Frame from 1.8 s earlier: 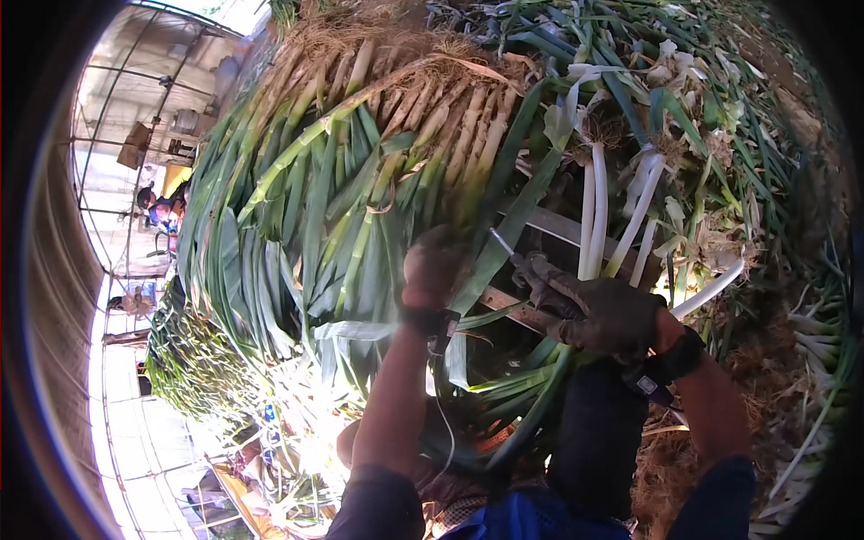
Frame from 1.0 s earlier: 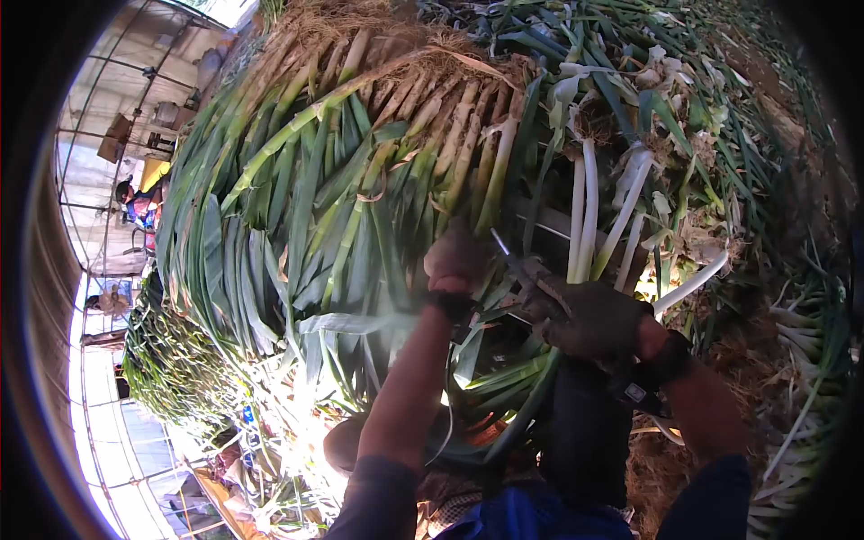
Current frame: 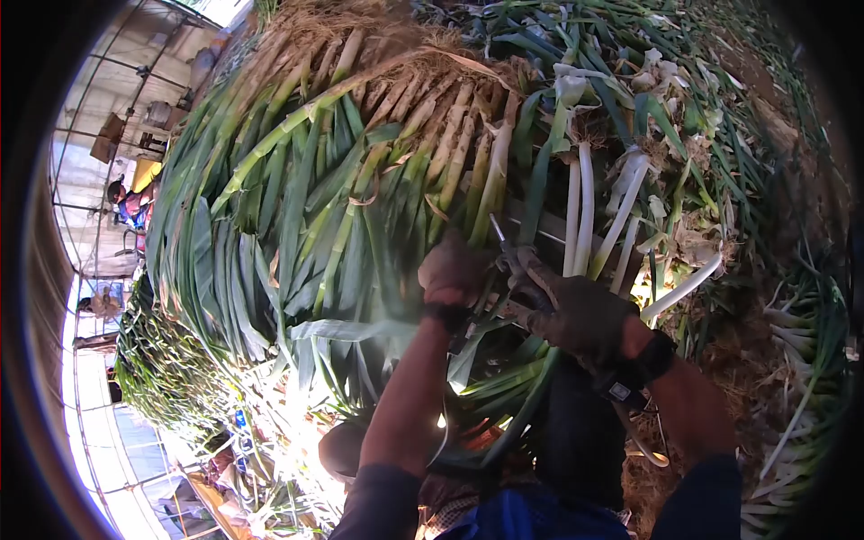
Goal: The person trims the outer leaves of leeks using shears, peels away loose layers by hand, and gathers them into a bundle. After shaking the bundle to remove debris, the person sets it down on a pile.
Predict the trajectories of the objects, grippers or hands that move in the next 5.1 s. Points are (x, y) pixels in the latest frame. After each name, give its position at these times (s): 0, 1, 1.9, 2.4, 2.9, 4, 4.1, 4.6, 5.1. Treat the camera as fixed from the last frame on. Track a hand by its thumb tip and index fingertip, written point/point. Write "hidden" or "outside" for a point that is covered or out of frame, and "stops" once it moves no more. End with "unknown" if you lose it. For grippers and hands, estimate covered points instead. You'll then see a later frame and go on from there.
metal-tipped trimming tool: (516, 267) (534, 174) (613, 252) (658, 245) (654, 285) (497, 251) (492, 214) (505, 150) (545, 193)
thick leek: (489, 200) (489, 215) (660, 244) stops
slender leek: hidden hidden hidden hidden (491, 222) (464, 200) (460, 199) (477, 202) (516, 251)
loose leek leaf: (537, 186) hidden (542, 196) (553, 193) (641, 197) hidden hidden hidden hidden
left hand: (493, 252)/(460, 246) (485, 269)/(469, 257) (553, 309)/(530, 277) (572, 173)/(579, 162) (602, 266)/(584, 273) (468, 242)/(455, 238) (467, 240)/(453, 237) (478, 256)/(464, 238) (517, 317)/(507, 282)
right hand: (524, 312)/(526, 251) (533, 210)/(531, 156) (630, 312)/(628, 243) (655, 304)/(666, 242) (654, 345)/(665, 283) (512, 287)/(502, 236) (503, 252)/(492, 202) (509, 181)/(508, 144) (556, 244)/(552, 184)

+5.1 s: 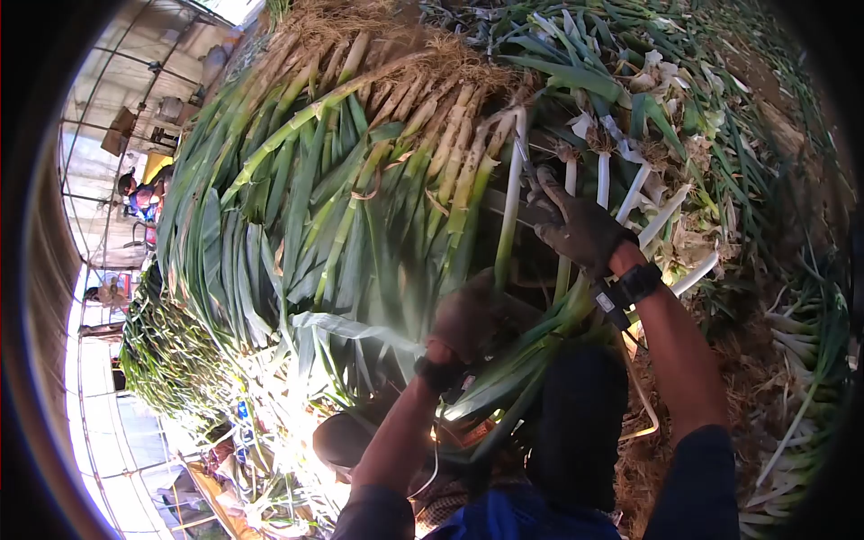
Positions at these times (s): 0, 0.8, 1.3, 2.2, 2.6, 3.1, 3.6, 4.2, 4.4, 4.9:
metal-tipped trimming tool: (536, 189) (566, 211) (554, 228) (543, 226) (533, 166) (543, 217) (558, 234) (510, 272) (512, 256) (514, 167)
slender leek: (506, 243) (545, 255) stops
large leek: (482, 175) (482, 175) (482, 175) (488, 193) (488, 201) (492, 208) (478, 179) (482, 202) (482, 204) (480, 210)
left hand: (508, 309)/(499, 275) (475, 237)/(460, 218) (473, 170)/(455, 167) (476, 253)/(472, 239) (480, 257)/(476, 241) (483, 251)/(485, 250) (483, 227)/(474, 216) (485, 248)/(473, 237) stops
right hand: (546, 238)/(543, 181) (584, 266)/(581, 207) (572, 289)/(566, 235) (555, 291)/(550, 236) (528, 202)/(534, 157) (552, 266)/(553, 206) (576, 310)/(572, 241) (529, 328)/(522, 270) (522, 321)/(521, 263) (509, 194)/(511, 153)

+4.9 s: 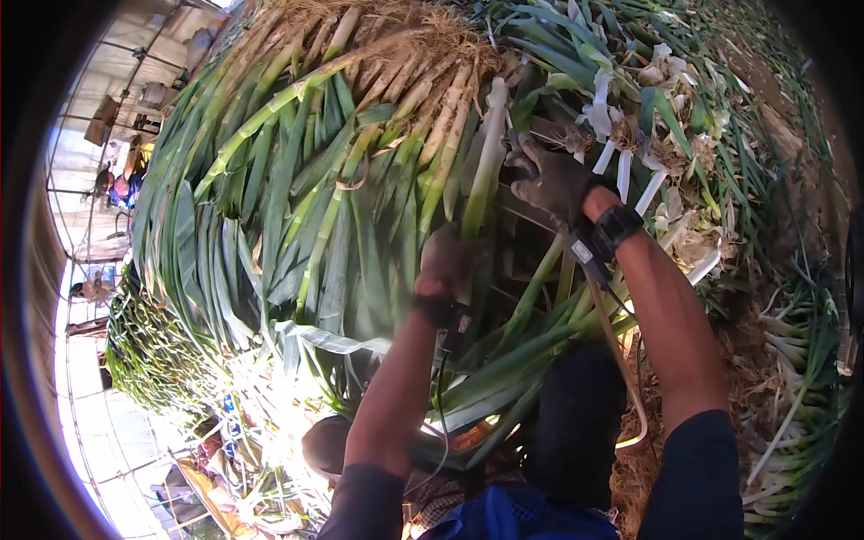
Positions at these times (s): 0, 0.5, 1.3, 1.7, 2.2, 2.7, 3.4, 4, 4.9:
metal-tipped trimming tool: (518, 158) (540, 199) (605, 259) (539, 220) (454, 269) (483, 184) (495, 152) (511, 173) (588, 223)
large leek: (478, 202) (481, 206) (534, 227) (502, 230) stops
slender leek: hidden hidden (432, 202) (432, 202) (429, 199) (433, 203) (449, 213) (486, 241) (581, 270)
left hand: (483, 246)/(470, 235) (487, 245)/(482, 240) (532, 272)/(526, 256) (478, 265)/(477, 257) (418, 271)/(409, 259) (424, 262)/(415, 248) (446, 278)/(450, 264) (480, 327)/(478, 302) (425, 299)/(421, 269)
right hand: (513, 188)/(515, 142) (544, 244)/(543, 191) (614, 352)/(621, 266) (548, 288)/(551, 211) (480, 326)/(463, 264) (493, 233)/(487, 173) (495, 193)/(495, 153) (509, 199)/(509, 149) (581, 289)/(592, 215)

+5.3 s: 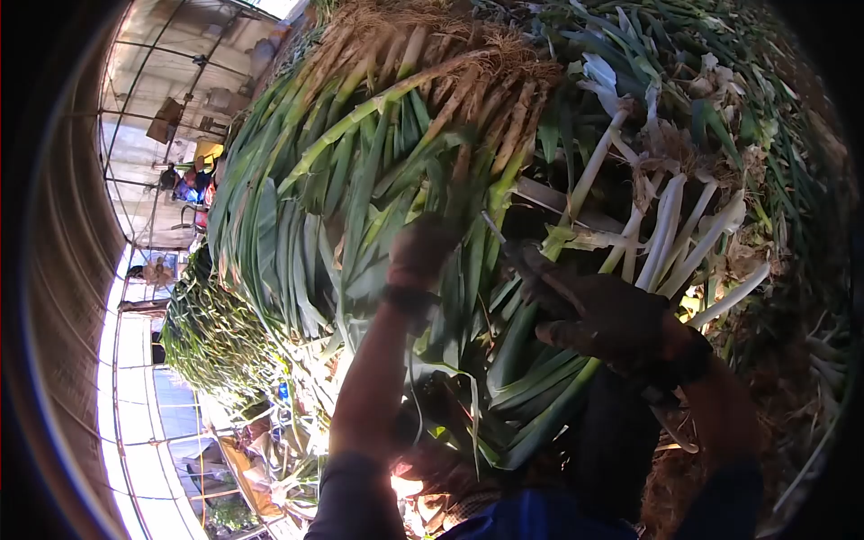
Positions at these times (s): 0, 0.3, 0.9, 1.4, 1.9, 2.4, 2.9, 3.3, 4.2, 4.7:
metal-tipped trimming tool: (521, 263) (501, 261) (498, 197) (518, 246) (521, 170) (558, 200) (605, 291) (623, 261) (661, 198) (609, 255)
thin leek: (456, 189) (460, 196) (472, 215) (480, 224) (488, 223) (539, 262) (542, 268) (551, 224) (571, 240) (536, 233)
left hand: (456, 231)/(439, 222) (462, 239)/(445, 229) (475, 255)/(463, 248) (489, 267)/(482, 265) (498, 275)/(493, 273) (542, 332)/(534, 329) (541, 329)/(534, 320) (544, 284)/(535, 270) (574, 317)/(575, 271) (539, 266)/(530, 240)
right hand: (557, 322)/(545, 243) (523, 325)/(512, 263) (514, 251)/(506, 187) (538, 300)/(531, 223) (523, 203)/(516, 147) (568, 249)/(563, 189) (626, 341)/(615, 270) (637, 323)/(631, 266) (674, 261)/(669, 196) (629, 319)/(631, 251)

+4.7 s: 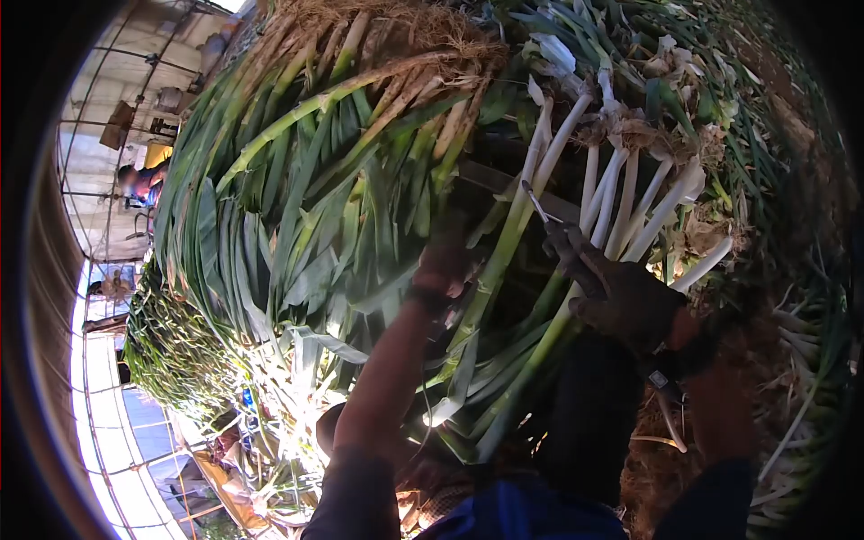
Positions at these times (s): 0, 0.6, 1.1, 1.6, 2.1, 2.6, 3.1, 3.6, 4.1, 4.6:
metal-tipped trimming tool: (558, 236) (560, 242) (495, 226) (445, 199) (478, 183) (490, 256) (515, 267) (497, 205) (483, 204) (549, 204)
slender leek: hidden hidden (411, 175) (409, 181) (440, 199) (440, 206) (438, 216) (439, 209) (490, 216) hidden
left hand: (485, 250)/(474, 225) (355, 84)/(334, 68) (417, 224)/(397, 203) (412, 225)/(397, 212) (426, 264)/(432, 256) (440, 271)/(435, 261) (422, 331)/(421, 313) (438, 252)/(431, 227) (489, 277)/(474, 256) (282, 147)/(266, 122)
right hand: (583, 302)/(581, 230) (585, 311)/(580, 231) (521, 313)/(512, 230) (458, 251)/(454, 188) (493, 240)/(490, 169) (532, 327)/(517, 251) (548, 332)/(532, 249) (522, 263)/(513, 191) (512, 251)/(495, 191) (570, 284)/(567, 201)

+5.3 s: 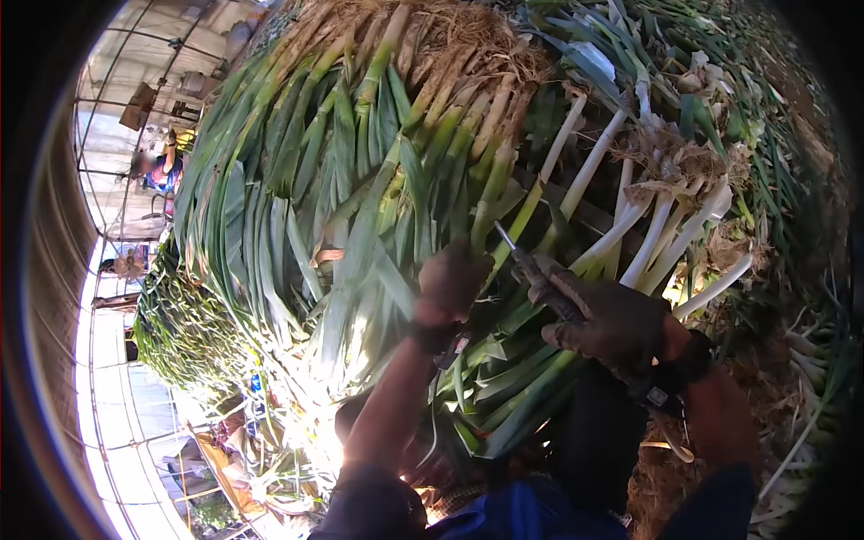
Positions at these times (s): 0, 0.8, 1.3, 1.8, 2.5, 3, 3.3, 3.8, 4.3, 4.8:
metal-tipped trimming tool: (531, 270) (546, 146) (559, 244) (560, 224) (536, 256) (528, 245) (519, 236) (542, 135) (552, 215) (562, 163)
long curved leek: (491, 196) (504, 194) (510, 200) (549, 272) (549, 293) stops
leek: hidden hidden hidden hidden (421, 139) (474, 198) (480, 195) (498, 172) (496, 186) (524, 195)
left hand: (488, 260)/(473, 257) (502, 266)/(492, 248) (508, 273)/(511, 263) (538, 367)/(530, 327) (409, 185)/(398, 175) (472, 224)/(456, 222) (474, 221)/(461, 221) (497, 225)/(465, 223) (493, 246)/(480, 237) (523, 283)/(514, 267)
right hand: (555, 327)/(552, 251) (536, 179)/(543, 128) (581, 294)/(571, 225) (577, 286)/(579, 208) (569, 327)/(561, 247) (544, 297)/(544, 227) (526, 271)/(531, 208) (532, 161)/(544, 128) (560, 261)/(556, 200) (558, 194)/(561, 151)

